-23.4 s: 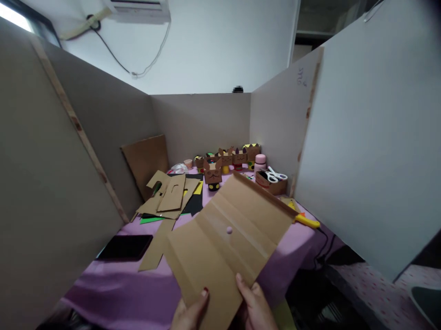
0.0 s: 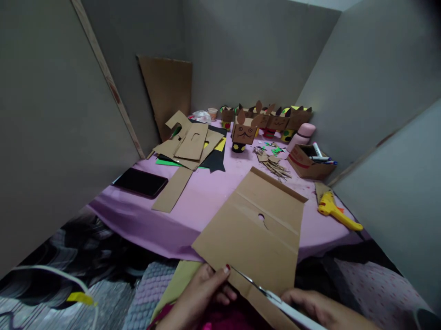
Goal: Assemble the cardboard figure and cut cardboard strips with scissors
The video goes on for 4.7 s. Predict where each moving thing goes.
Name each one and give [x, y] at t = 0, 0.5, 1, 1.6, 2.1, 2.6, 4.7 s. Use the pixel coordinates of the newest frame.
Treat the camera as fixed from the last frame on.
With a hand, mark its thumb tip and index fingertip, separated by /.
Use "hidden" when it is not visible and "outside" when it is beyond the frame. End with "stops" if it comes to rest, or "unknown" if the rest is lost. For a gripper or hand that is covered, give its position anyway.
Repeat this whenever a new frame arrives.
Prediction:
large creased cardboard sheet with a hole: [254, 238] [253, 243] [251, 214] [226, 189] [190, 179] [186, 186] [190, 190]
white-handled scissors: hidden hidden [309, 287] [293, 269] [279, 254] [277, 249] hidden
left hand: [228, 262]/[233, 266] [220, 233]/[229, 234] [222, 247]/[227, 229] [239, 224]/[228, 207] [250, 225]/[238, 205] [248, 235]/[237, 214] [246, 225]/[252, 231]

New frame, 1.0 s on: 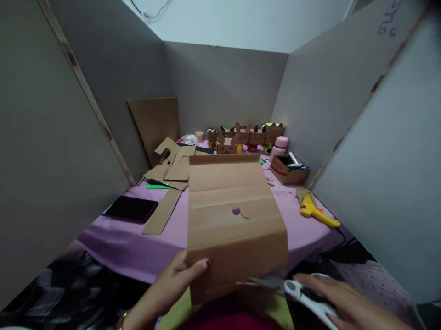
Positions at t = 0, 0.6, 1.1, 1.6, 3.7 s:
large creased cardboard sheet with a hole: [233, 225] [210, 205] [177, 199] [175, 206] [176, 209]
white-handled scissors: [295, 290] [277, 273] [262, 260] [259, 255] hidden
left hand: [207, 258]/[213, 242] [223, 236]/[214, 221] [234, 235]/[223, 219] [235, 246]/[225, 228] [229, 236]/[234, 240]

